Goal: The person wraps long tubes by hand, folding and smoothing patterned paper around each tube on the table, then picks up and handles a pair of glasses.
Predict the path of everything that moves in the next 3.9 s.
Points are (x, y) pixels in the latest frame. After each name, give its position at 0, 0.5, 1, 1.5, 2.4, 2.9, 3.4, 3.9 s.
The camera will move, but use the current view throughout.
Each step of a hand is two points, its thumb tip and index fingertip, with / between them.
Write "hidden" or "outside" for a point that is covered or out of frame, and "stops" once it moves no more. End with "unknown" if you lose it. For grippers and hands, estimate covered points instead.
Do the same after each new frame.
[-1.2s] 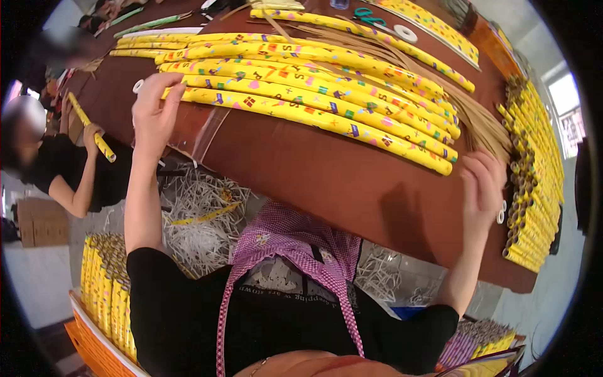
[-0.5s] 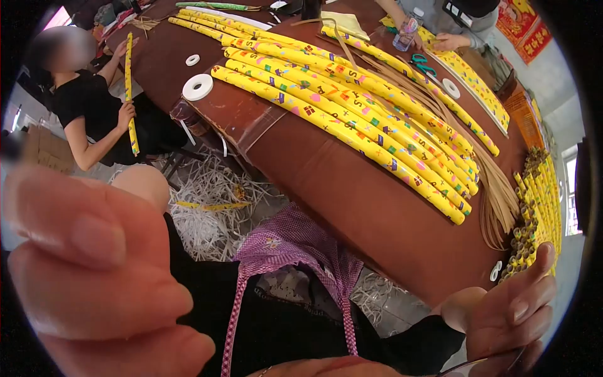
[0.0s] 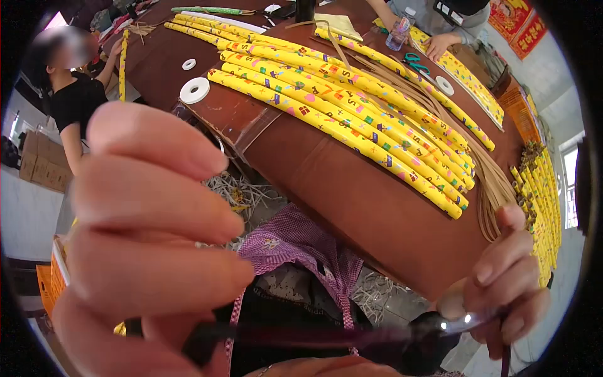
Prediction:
dark-framed glasses: (358, 334) (392, 196) (383, 180) (370, 177) (363, 187) (361, 187) (363, 187) (371, 178)
left hand: outside/(245, 363) (337, 175)/(338, 148) (335, 133)/(339, 132) (334, 137)/(349, 135) (340, 173)/(342, 168) (343, 174)/(347, 169) (345, 178)/(353, 165) (312, 158)/(314, 148)
right hand: (474, 372)/(490, 334) (470, 216)/(454, 216) (415, 187)/(404, 184) (395, 199)/(395, 198) (391, 199)/(388, 196) (381, 207)/(384, 185) (380, 205)/(382, 187) (391, 195)/(390, 182)

